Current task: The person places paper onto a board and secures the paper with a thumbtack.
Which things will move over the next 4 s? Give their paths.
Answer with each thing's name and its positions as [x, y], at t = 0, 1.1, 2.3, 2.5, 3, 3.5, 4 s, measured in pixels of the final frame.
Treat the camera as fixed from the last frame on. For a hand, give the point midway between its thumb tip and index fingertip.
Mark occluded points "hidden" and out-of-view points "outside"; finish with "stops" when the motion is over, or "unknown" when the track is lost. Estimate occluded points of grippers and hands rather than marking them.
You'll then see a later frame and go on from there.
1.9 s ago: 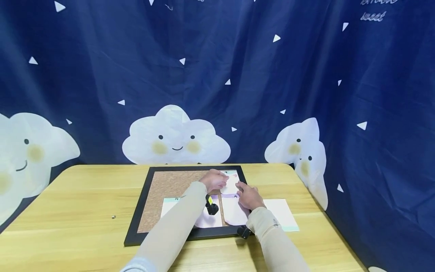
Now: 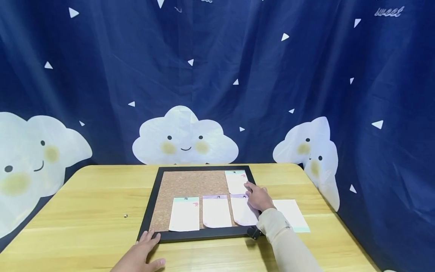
white note paper with green header: [292, 215] [292, 215] [280, 213] [272, 210] [257, 221] [256, 219] [254, 214]
right hand: [246, 189] [259, 190] [278, 203] [270, 195] [244, 201] [246, 204] [253, 198]

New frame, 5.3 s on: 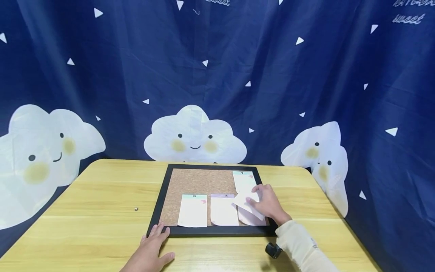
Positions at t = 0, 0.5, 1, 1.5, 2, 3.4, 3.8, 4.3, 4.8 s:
white note paper with green header: [248, 203] [249, 208] [249, 196] [253, 187] [252, 191] [232, 196] [229, 190] [226, 184] [223, 183]
right hand: [250, 197] [250, 210] [248, 196] [259, 182] [257, 181] [241, 198] [239, 193] [236, 186] [233, 185]

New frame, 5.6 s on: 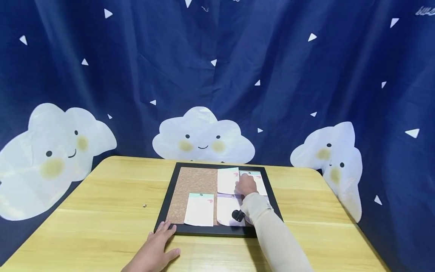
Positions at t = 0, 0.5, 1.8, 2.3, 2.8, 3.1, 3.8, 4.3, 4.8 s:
small metal thumbtack: [144, 206] [144, 206] [144, 206] hidden hidden hidden [212, 172] [222, 170] hidden
left hand: [177, 241] [151, 209] [138, 203] [142, 209] [163, 190] [188, 181] [211, 173] [220, 172] [226, 173]

